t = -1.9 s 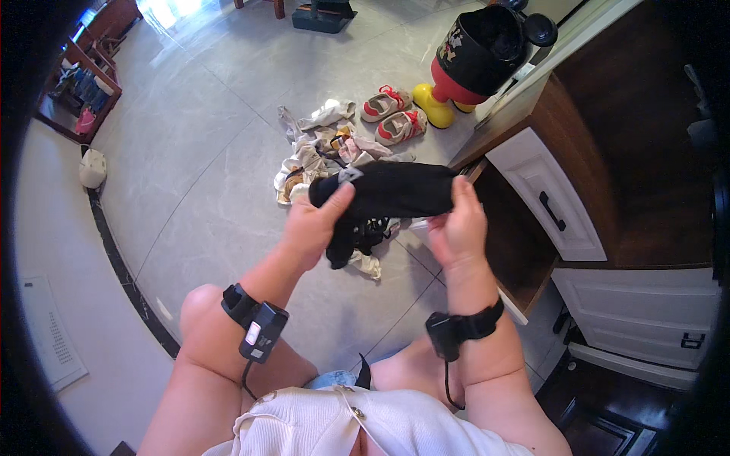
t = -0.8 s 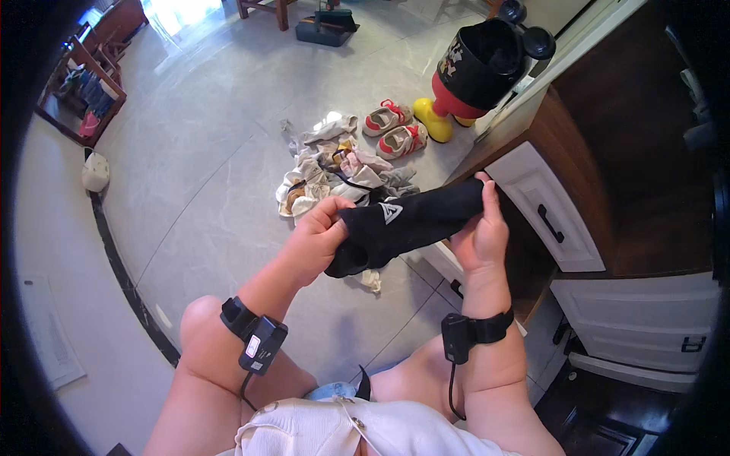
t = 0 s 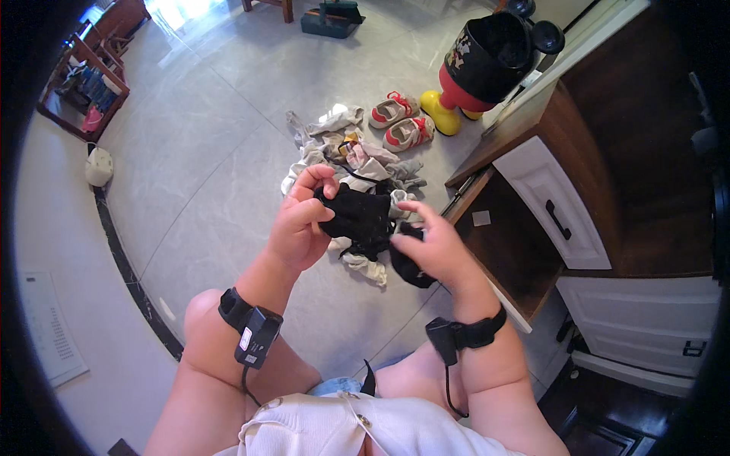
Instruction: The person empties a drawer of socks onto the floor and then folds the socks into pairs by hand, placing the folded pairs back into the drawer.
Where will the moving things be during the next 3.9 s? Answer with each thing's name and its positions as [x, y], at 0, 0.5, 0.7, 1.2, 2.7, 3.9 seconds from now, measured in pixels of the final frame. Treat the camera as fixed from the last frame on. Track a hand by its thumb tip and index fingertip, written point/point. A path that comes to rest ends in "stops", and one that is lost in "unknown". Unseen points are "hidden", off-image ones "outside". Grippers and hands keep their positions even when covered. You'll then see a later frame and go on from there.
black sock with white logo: [382, 228] [397, 195] [395, 198] [404, 204] [381, 203] [392, 220]
left hand: [323, 218]/[333, 175] [354, 202]/[351, 175] [362, 212]/[368, 196] [368, 226]/[364, 213] [385, 240]/[396, 227] [393, 256]/[388, 246]
right hand: [399, 242]/[404, 203] [409, 219]/[416, 204] [415, 221]/[418, 203] [429, 212]/[426, 190] [397, 237]/[399, 233] [417, 230]/[419, 232]

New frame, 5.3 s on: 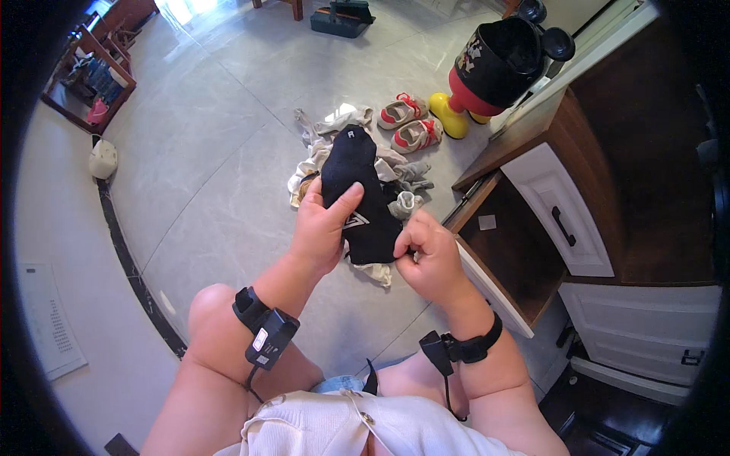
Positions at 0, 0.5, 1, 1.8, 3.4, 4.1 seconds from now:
black sock with white logo: [358, 196] [383, 207] [364, 225] [390, 232] [449, 258] [488, 193]
left hand: [360, 189]/[355, 170] [379, 213]/[376, 176] [356, 206]/[364, 196] [384, 223]/[398, 218] [438, 268]/[443, 242] [417, 279]/[416, 267]
right hand: [403, 254]/[403, 251] [379, 246]/[374, 229] [383, 263]/[391, 204] [386, 239]/[395, 235] [458, 269]/[457, 251] [483, 206]/[483, 201]

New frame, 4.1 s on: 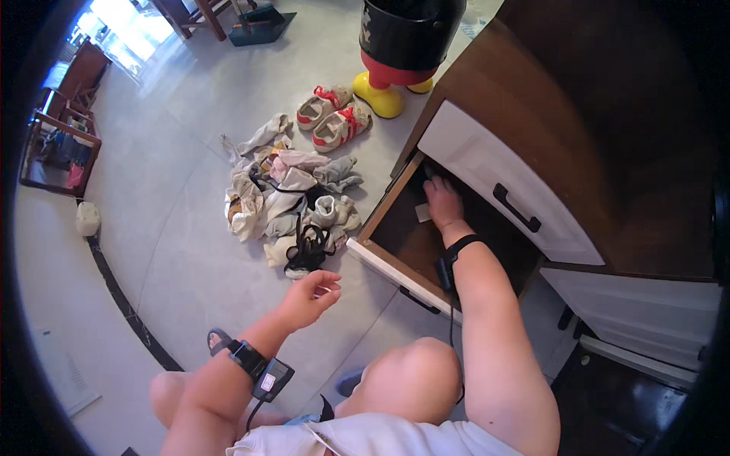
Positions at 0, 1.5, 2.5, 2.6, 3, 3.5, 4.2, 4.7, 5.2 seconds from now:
left hand: [338, 295]/[339, 281] [281, 291]/[294, 282] unknown
right hand: [427, 191]/[427, 186] [269, 317]/[265, 265] unknown

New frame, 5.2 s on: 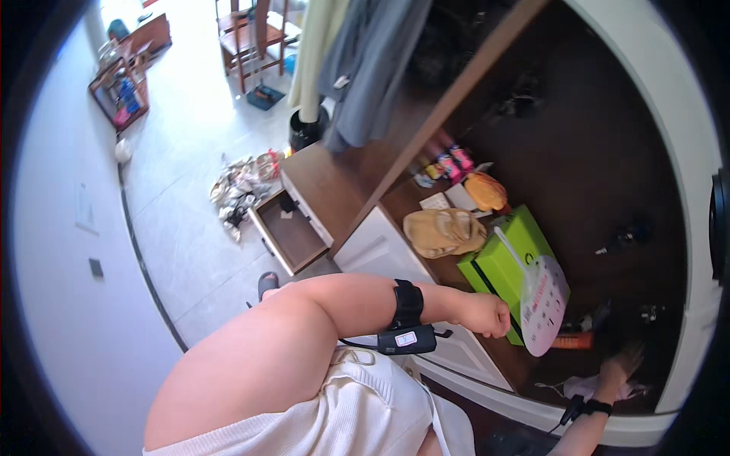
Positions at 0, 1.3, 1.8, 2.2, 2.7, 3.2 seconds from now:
left hand: [501, 335]/[502, 332] [254, 230]/[265, 229] [150, 194]/[155, 194] [159, 172]/[162, 174] [171, 168]/[174, 171] [183, 189]/[185, 191]
right hand: [615, 353]/[637, 339] [360, 255]/[370, 228] [212, 204]/[218, 188] [221, 202]/[229, 195] [203, 209]/[212, 207] [219, 209]/[228, 207]

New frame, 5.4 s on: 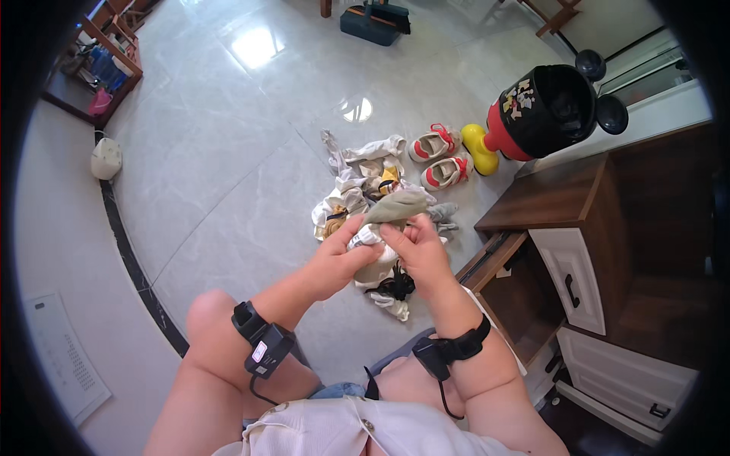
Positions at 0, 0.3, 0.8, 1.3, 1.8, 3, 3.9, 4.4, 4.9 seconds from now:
gray-green sock: [394, 212] [391, 242] [401, 228] [385, 235] [411, 250] [484, 265] hidden hidden hidden
white sock with tan stripes: hidden hidden hidden hidden hidden [462, 251] [427, 255] [404, 199] [357, 194]
left hand: [380, 247]/[382, 221] [382, 240]/[392, 229] [383, 236]/[392, 218] [376, 229]/[378, 219] [403, 260]/[414, 241] [472, 314]/[483, 305] [400, 246]/[400, 240] [386, 217]/[397, 213] [333, 176]/[348, 168]
right hand: [388, 226]/[393, 219] [395, 245]/[394, 231] [395, 246]/[401, 224] [389, 248]/[392, 216] [430, 263]/[433, 245] [491, 259]/[493, 255] [438, 248]/[442, 247] [414, 218]/[432, 195] [395, 226]/[399, 218]

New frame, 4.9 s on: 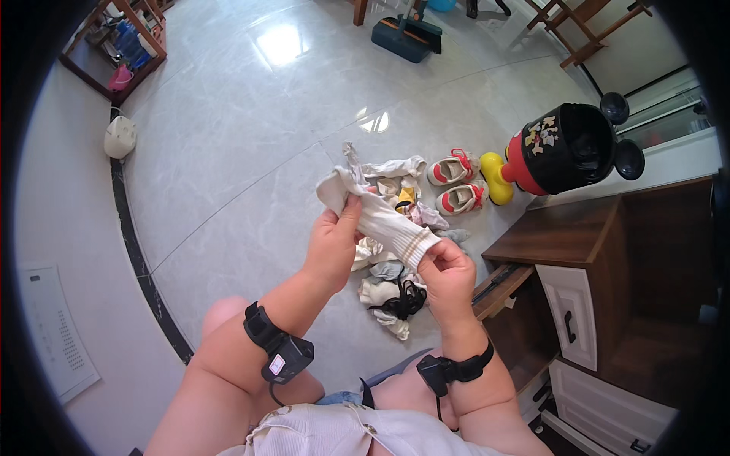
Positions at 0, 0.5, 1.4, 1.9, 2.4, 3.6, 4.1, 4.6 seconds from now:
white sock with tan stripes: [379, 219] [418, 235] [425, 237] [408, 248] [425, 249] [489, 289] hidden hidden
plain cream-white sock: [376, 292] [376, 292] [376, 292] [376, 292] [376, 292] [376, 292] [376, 292] [445, 249]
left hand: [357, 198]/[372, 190] [370, 199]/[386, 197] [412, 268]/[430, 240] [403, 241]/[402, 233] [422, 259]/[426, 238] [428, 312]/[432, 302] [406, 274]/[406, 262] [396, 267]/[392, 244]
right hand: [412, 253]/[417, 246] [444, 257]/[435, 249] [417, 261]/[424, 247] [413, 270]/[421, 245] [438, 258]/[435, 243] [491, 289]/[494, 288] [445, 278]/[445, 269] [453, 244]/[450, 246]

